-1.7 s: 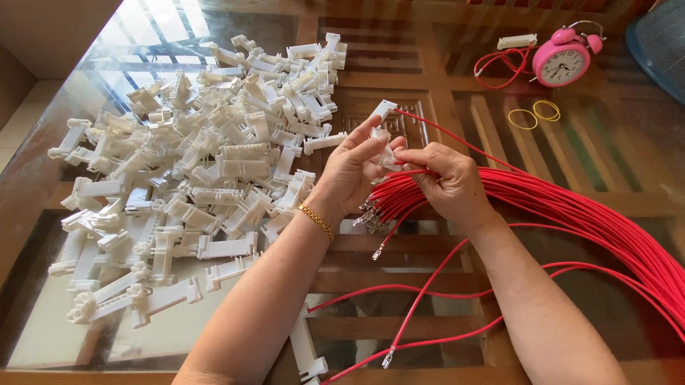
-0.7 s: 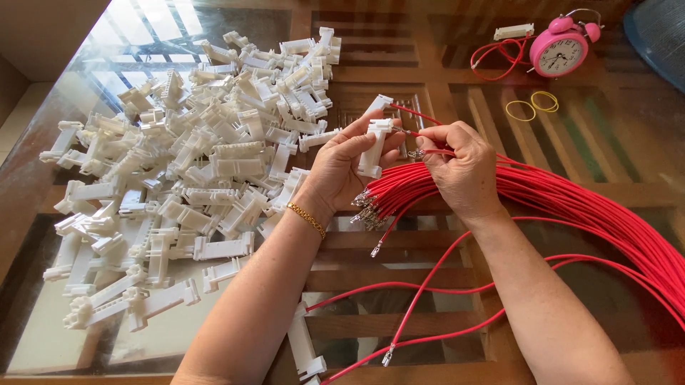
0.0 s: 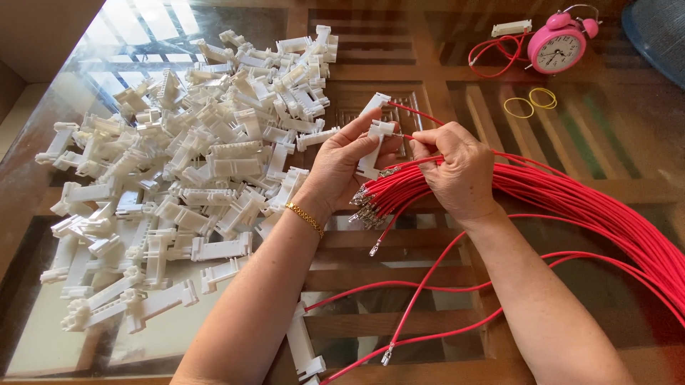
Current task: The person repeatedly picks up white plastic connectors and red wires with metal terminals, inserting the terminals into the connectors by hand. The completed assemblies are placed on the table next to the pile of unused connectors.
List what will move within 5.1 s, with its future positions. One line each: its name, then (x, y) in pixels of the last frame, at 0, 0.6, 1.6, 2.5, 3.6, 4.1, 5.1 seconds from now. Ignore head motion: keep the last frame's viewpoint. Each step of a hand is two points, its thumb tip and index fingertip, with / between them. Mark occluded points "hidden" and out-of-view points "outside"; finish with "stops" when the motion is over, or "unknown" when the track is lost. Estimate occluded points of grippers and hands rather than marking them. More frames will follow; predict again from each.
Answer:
white plastic connector: (374, 148) (383, 144) (388, 141) (366, 136) stops
white plastic connector: (317, 138) (317, 138) (317, 138) hidden (377, 111) (362, 134) (361, 141)
red wire with metal terminal: (423, 160) (422, 162) (419, 153) (386, 155) (433, 111) (411, 128) (414, 129)
left hand: (376, 138)/(379, 108) (387, 142)/(388, 108) (388, 137)/(384, 114) (359, 110)/(357, 85) (375, 121)/(374, 105) (349, 124)/(355, 139) (354, 127)/(358, 113)
right hand: (412, 139)/(414, 135) (411, 139)/(413, 137) (417, 137)/(417, 135) (404, 150)/(400, 152) (445, 126)/(438, 117) (420, 136)/(422, 130) (425, 133)/(427, 133)

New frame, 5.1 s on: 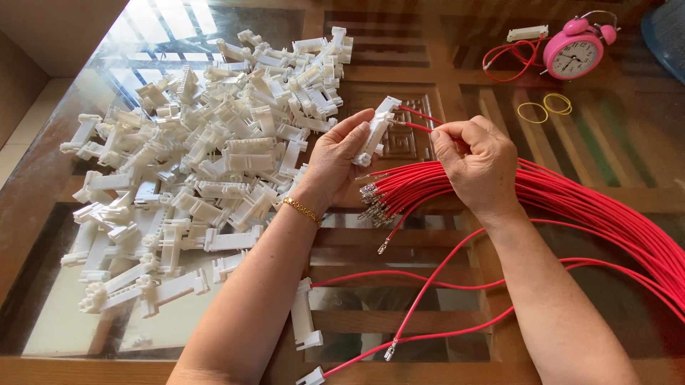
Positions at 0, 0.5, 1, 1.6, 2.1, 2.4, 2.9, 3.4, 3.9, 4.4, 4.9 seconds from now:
white plastic connector: (371, 139) (371, 140) (376, 137) (385, 132) (386, 131) (386, 131) (391, 136) (391, 136) (406, 99) (410, 111) (418, 133)
red wire with metal terminal: (424, 128) (421, 130) (417, 133) (419, 132) (419, 130) (417, 129) (417, 136) (424, 124) (465, 130) (436, 137) (477, 64)
left hand: (365, 125)/(369, 111) (366, 123)/(367, 108) (369, 125)/(371, 111) (384, 132)/(381, 113) (386, 131)/(381, 111) (385, 127)/(382, 108) (393, 136)/(388, 115) (387, 135)/(383, 112) (357, 145)/(363, 125) (359, 150)/(365, 135) (360, 151)/(362, 133)
right hand: (435, 132)/(437, 133) (432, 137)/(435, 139) (428, 140)/(431, 138) (428, 137)/(431, 133) (428, 136)/(431, 132) (423, 137)/(423, 131) (421, 138)/(424, 135) (434, 126)/(429, 119) (443, 112)/(450, 97) (439, 151)/(457, 132) (540, 173)/(540, 151)

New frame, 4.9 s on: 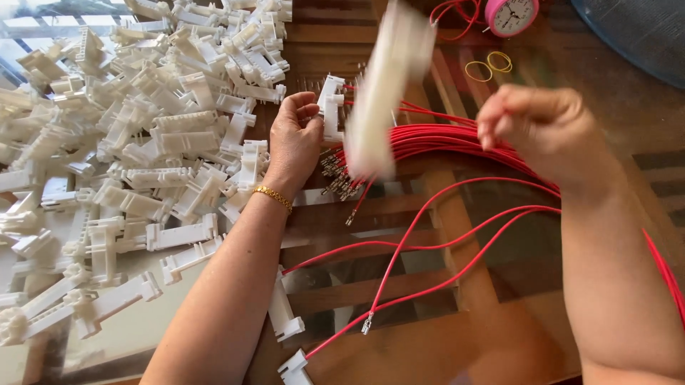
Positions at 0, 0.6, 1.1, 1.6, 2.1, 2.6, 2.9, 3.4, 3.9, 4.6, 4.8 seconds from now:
white plastic connector: (387, 91) outside stops
white plastic connector: hidden hidden hidden hidden hidden (255, 139) (256, 117) (324, 165) (325, 168) (342, 173) (333, 184)
red wire with metal terminal: (444, 9) (434, 292) stops
red wire with metal terminal: (412, 221) (414, 224) (433, 139) (348, 159) (344, 162) (399, 151) (379, 179) (388, 162) (395, 155) (384, 179) (387, 160)
left hand: (317, 119)/(316, 99) (320, 119)/(320, 100) (318, 119)/(319, 100) (255, 88)/(280, 50) (281, 191)/(282, 150) (242, 155)/(247, 116) (256, 132)/(257, 85) (328, 168)/(334, 144) (328, 173)/(331, 141) (323, 165)/(318, 148) (319, 158)/(324, 152)
right hand: (504, 128)/(505, 104) (426, 233)/(407, 218) (427, 152)/(423, 136) (353, 162)/(361, 176) (350, 159)/(342, 151) (404, 155)/(401, 148) (381, 176)/(377, 175) (397, 161)/(392, 155) (401, 158)/(402, 150) (377, 178)/(375, 171) (395, 166)/(393, 159)

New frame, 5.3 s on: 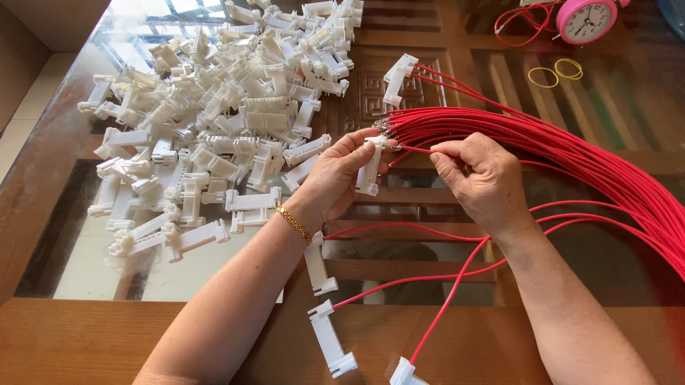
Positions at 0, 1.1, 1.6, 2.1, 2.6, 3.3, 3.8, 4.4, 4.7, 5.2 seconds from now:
white plastic connector: (371, 165) (371, 167) (369, 165) (377, 171) (377, 173) (381, 179) (358, 223) (353, 239) stops
white plastic connector: (301, 172) (301, 172) (301, 172) (301, 172) (301, 172) (301, 172) (301, 172) (301, 172) (322, 166) (369, 174)
red wire with metal terminal: (426, 151) (426, 153) (419, 157) (419, 158) (418, 158) (415, 161) (441, 209) (429, 199) stops
red wire with metal terminal: (401, 157) (401, 157) (401, 157) hidden hidden hidden (411, 154) (425, 129) (432, 149) (438, 160)
left hand: (372, 143)/(378, 130) (381, 146)/(380, 131) (380, 142)/(380, 127) (391, 148)/(391, 132) (394, 151)/(393, 135) (392, 152)/(396, 143) (374, 200)/(386, 194) (316, 157)/(321, 139) (317, 169)/(323, 161) (374, 158)/(374, 137)
right hand: (431, 154)/(432, 148) (437, 155)/(435, 157) (428, 161)/(429, 163) (429, 158)/(427, 160) (424, 159)/(423, 158) (421, 162)/(421, 161) (421, 157)/(417, 152) (431, 128)/(431, 128) (442, 145)/(437, 144) (447, 160)/(444, 153)

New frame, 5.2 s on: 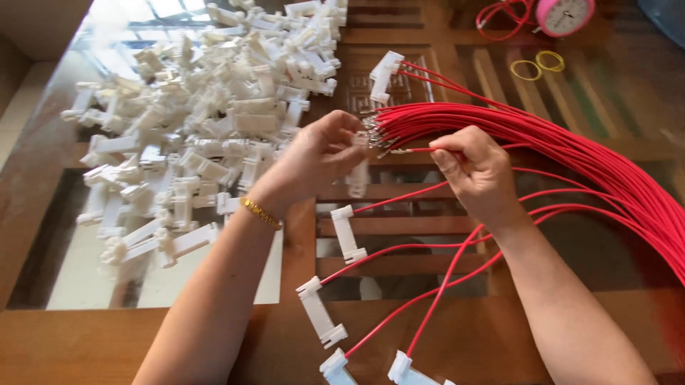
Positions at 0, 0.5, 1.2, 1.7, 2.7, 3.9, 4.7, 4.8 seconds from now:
white plastic connector: (359, 166) (358, 161) (368, 163) (370, 165) (372, 166) (381, 175) (387, 180) (386, 180)
red wire with metal terminal: (426, 150) (426, 148) (425, 147) (422, 150) (419, 153) (416, 157) stops
left hand: (364, 152)/(363, 132) (368, 145)/(368, 126) (377, 158)/(374, 135) (380, 160)/(376, 136) (386, 162)/(382, 134) (395, 155)/(395, 138) (400, 160)/(403, 147) (402, 159)/(404, 147)
right hand: (435, 150)/(432, 144) (433, 147)/(432, 143) (431, 152)/(433, 147) (429, 154)/(431, 151) (430, 154)/(433, 155) (424, 155)/(427, 155) stops

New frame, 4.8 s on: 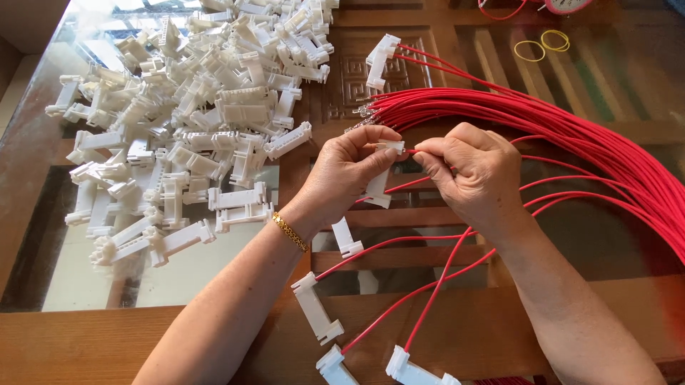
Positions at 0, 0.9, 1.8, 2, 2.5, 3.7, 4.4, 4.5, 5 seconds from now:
white plastic connector: (381, 173) (363, 211) (384, 238) stops
white plastic connector: (289, 140) (289, 140) (304, 137) (307, 137) (313, 133) (363, 123) (360, 160) stops
red wire with metal terminal: (411, 151) (419, 181) (421, 193) stops
red wire with metal terminal: hidden hidden (464, 117) (456, 118) (436, 127) (391, 138) (404, 142) (404, 144) (411, 143)
left hand: (396, 151)/(399, 138) (370, 198)/(376, 184) (293, 144)/(291, 136) (294, 140)/(292, 137) (304, 144)/(308, 127) (361, 135)/(364, 117) (361, 148)/(370, 123) (363, 146)/(373, 118) (357, 144)/(373, 125)
right hand: (418, 149)/(420, 151) (434, 136)/(431, 130) (467, 125)/(471, 111) (459, 123)/(465, 120) (444, 126)/(449, 122) (387, 137)/(386, 128) (407, 148)/(404, 138) (411, 147)/(410, 140) (418, 142)/(422, 140)

